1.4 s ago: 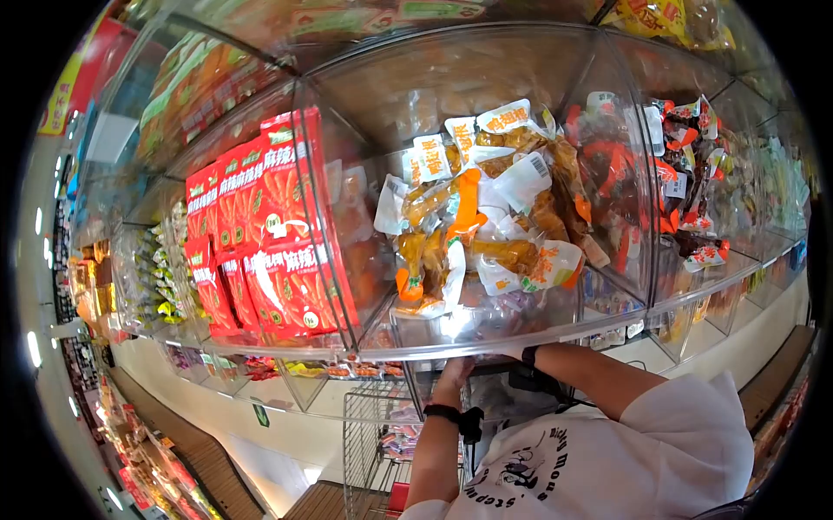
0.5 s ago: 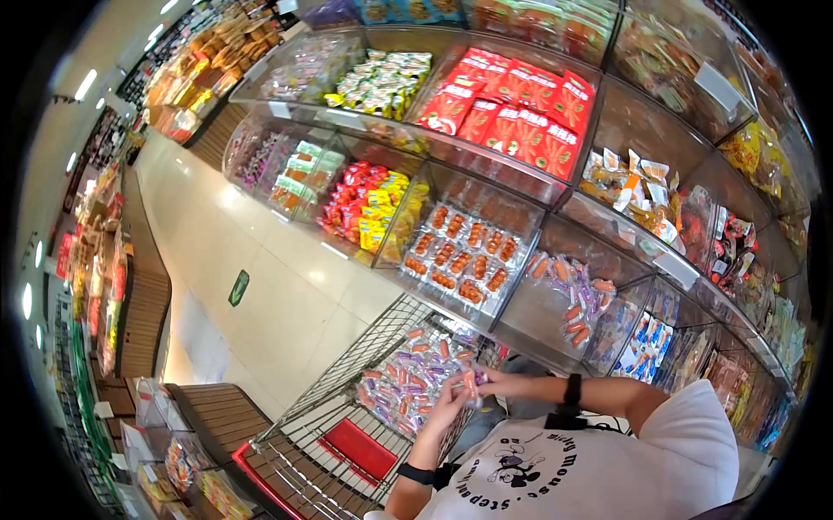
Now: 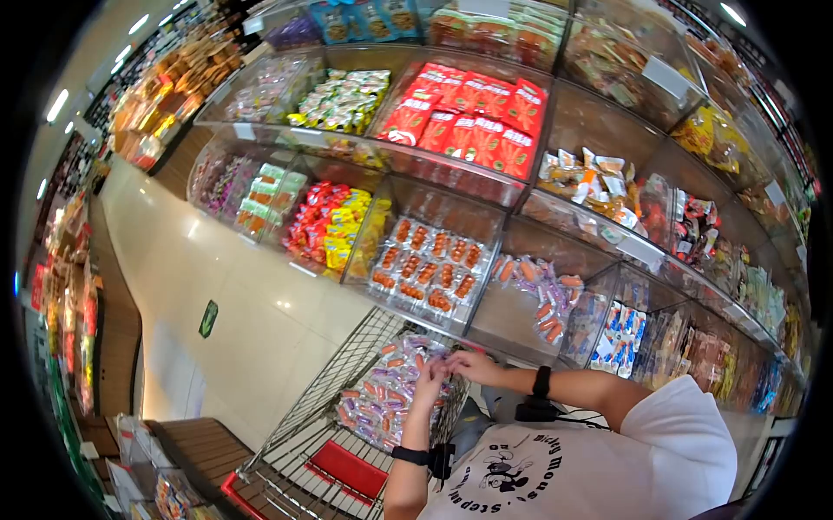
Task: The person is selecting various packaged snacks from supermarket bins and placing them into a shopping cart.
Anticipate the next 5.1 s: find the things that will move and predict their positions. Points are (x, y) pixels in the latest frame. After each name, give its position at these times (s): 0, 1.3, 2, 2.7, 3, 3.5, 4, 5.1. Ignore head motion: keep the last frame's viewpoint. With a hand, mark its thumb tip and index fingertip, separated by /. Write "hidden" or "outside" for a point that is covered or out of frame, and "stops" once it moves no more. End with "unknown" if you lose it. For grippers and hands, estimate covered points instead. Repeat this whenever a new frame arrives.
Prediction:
handful of purple sausage packets: (551, 325) (544, 304) (468, 377) hidden hidden hidden hidden hidden
handful of purple sausage packets: hidden hidden hidden hidden hidden (536, 297) hidden (422, 401)
left hand: (443, 368)/(438, 356) (534, 324)/(532, 319) (472, 385)/(458, 369) (437, 375)/(431, 362) (514, 328)/(518, 319) (523, 312)/(515, 309) (527, 300)/(525, 301) (416, 407)/(413, 405)
right hand: (457, 365)/(451, 358) (538, 314)/(548, 314) (475, 390)/(475, 372) (468, 380)/(465, 365) (544, 312)/(553, 296) (539, 296)/(548, 291) (551, 278)/(547, 281) (429, 403)/(436, 379)

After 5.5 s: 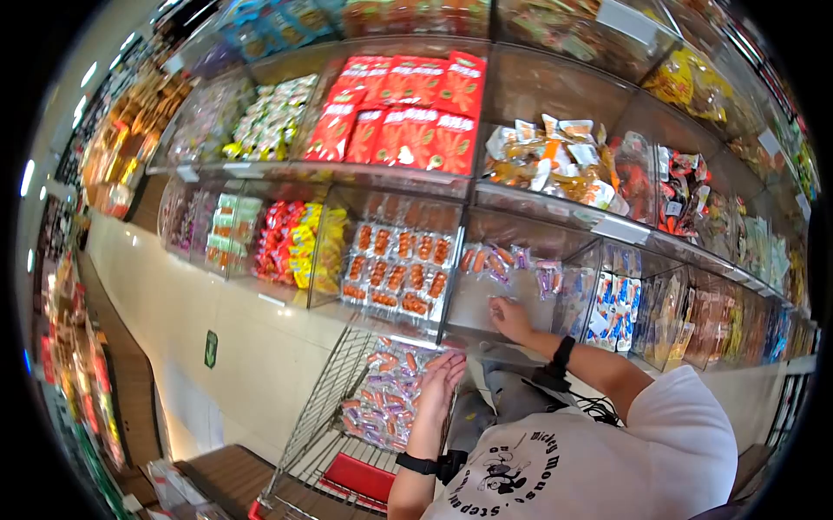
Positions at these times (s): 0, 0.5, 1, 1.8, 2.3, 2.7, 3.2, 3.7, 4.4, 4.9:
handful of purple sausage packets: hidden (503, 295) (499, 299) (498, 350) (421, 409) hidden hidden hidden hidden hidden
handful of purple sausage packets: hidden hidden hidden hidden hidden (498, 295) (509, 258) (503, 266) (494, 280) (400, 446)
left hand: (448, 365)/(453, 354) (506, 314)/(508, 313) (502, 308)/(502, 302) (487, 355)/(485, 347) (427, 416)/(423, 406) (454, 394)/(452, 381) (484, 300)/(478, 289) (482, 260)/(477, 259) (491, 296)/(491, 293) (424, 445)/(432, 447)
right hand: (491, 316)/(491, 309) (505, 297)/(504, 284) (500, 301)/(501, 296) (501, 353)/(493, 339) (423, 418)/(423, 398) (476, 375)/(476, 353) (501, 282)/(507, 265) (479, 276)/(482, 268) (502, 293)/(503, 292) (422, 442)/(414, 425)

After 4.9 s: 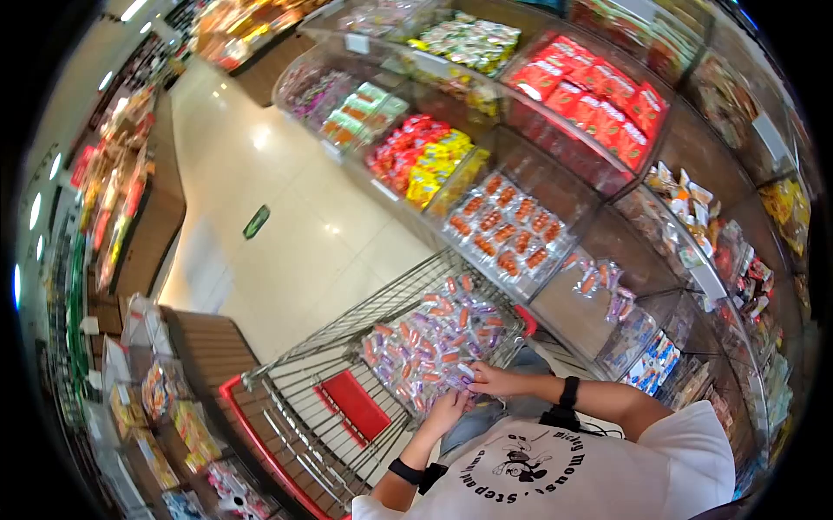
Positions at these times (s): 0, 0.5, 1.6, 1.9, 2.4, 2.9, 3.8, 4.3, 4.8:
handful of purple sausage packets: (462, 378) (404, 407) hidden hidden hidden hidden hidden hidden hidden
handful of purple sausage packets: hidden hidden hidden hidden (575, 268) (573, 288) (575, 315) (471, 360) hidden
left hand: (469, 392)/(471, 398) (393, 418)/(387, 411) (586, 266)/(578, 258) (579, 278)/(572, 283) (572, 279)/(555, 269) (563, 298)/(557, 300) (570, 327)/(567, 312) (476, 375)/(475, 361) (581, 308)/(581, 301)
right hand: (472, 387)/(469, 368) (415, 407)/(419, 384) (597, 284)/(597, 283) (590, 282)/(585, 281) (591, 264)/(593, 266) (586, 269)/(587, 269) (571, 332)/(569, 316) (479, 368)/(481, 344) (609, 286)/(619, 270)

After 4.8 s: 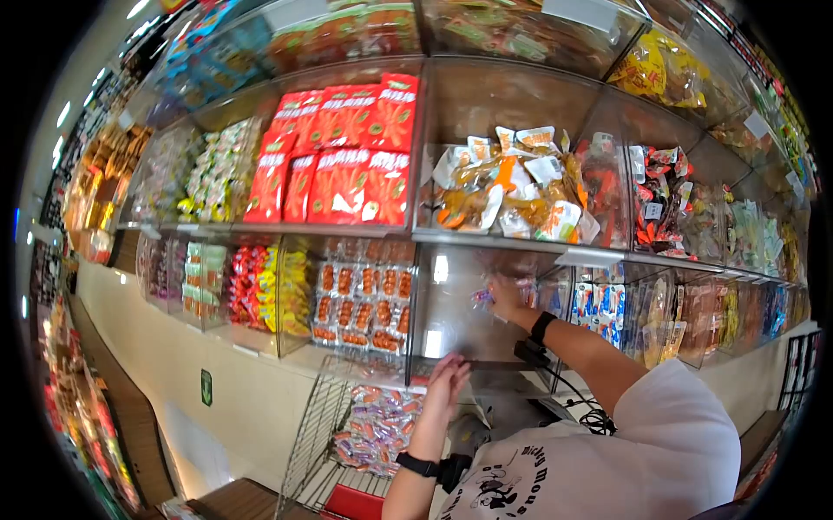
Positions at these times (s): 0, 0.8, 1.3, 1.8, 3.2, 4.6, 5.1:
handful of purple sausage packets: (485, 298) (481, 328) (383, 439) (386, 426) hidden hidden hidden
handful of purple sausage packets: hidden hidden (534, 299) (534, 299) hidden (523, 296) (490, 314)
left hand: (454, 368)/(454, 356) (482, 326)/(490, 327) (396, 458)/(380, 445) (400, 431)/(388, 416) (478, 306)/(483, 309) (462, 349)/(458, 335) (482, 325)/(476, 317)
right hand: (491, 302)/(491, 280) (484, 341)/(485, 313) (392, 457)/(377, 424) (448, 370)/(447, 358) (492, 299)/(499, 298) (520, 302)/(535, 298) (492, 307)/(504, 298)

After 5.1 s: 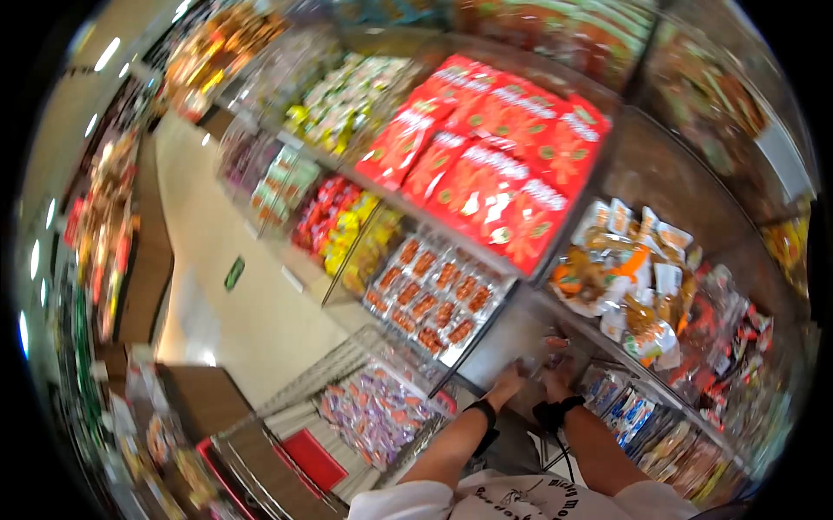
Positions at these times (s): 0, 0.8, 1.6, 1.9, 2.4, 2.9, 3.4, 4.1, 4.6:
handful of purple sausage packets: (536, 368) (336, 455) hidden hidden hidden hidden hidden hidden hidden
purple-label sausage packet: hidden (478, 429) (531, 362) (483, 388) (482, 387) outside outside outside outside
left hand: (525, 375)/(523, 364) (351, 481)/(332, 458) (407, 483)/(401, 467) (405, 485)/(402, 467) outside/(356, 518) outside outside outside outside
right hand: (542, 363)/(556, 359) (347, 460)/(347, 427) (531, 358)/(534, 363) (505, 378)/(509, 373) (484, 380)/(491, 373) outside outside outside outside

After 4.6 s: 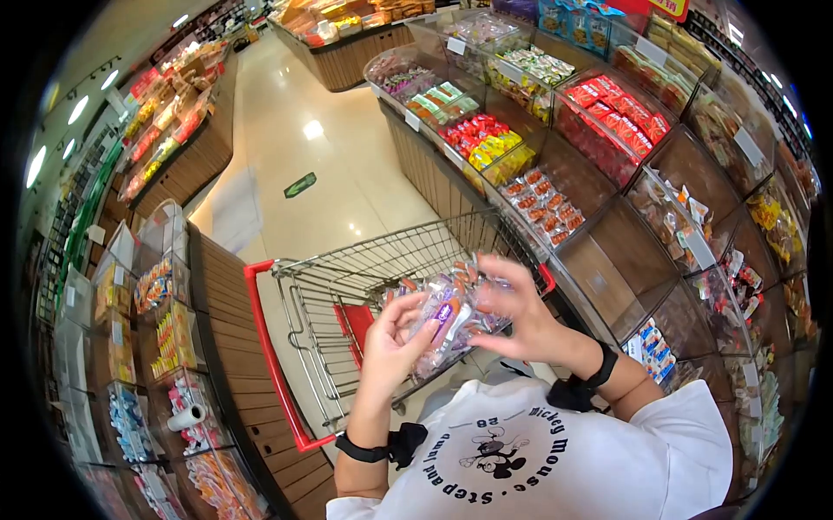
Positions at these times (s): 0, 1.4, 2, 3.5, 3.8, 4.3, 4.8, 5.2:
purple-label sausage packet: (445, 318) (594, 236) (589, 238) (584, 243) hidden hidden hidden hidden
purple-label sausage packet: hidden hidden hidden hidden hidden (488, 274) (486, 266) (516, 206)
left hand: (437, 328)/(429, 298) (517, 261)/(515, 266) (495, 281)/(493, 285) (477, 306)/(478, 308) (464, 307)/(468, 310) (436, 305)/(438, 306) (438, 294)/(436, 292) (502, 218)/(495, 210)
right hand: (480, 330)/(477, 304) (590, 237)/(590, 239) (592, 241)/(591, 241) (585, 249)/(587, 250) (593, 231)/(595, 223) (494, 275)/(499, 268) (492, 269)/(493, 265) (538, 206)/(526, 211)

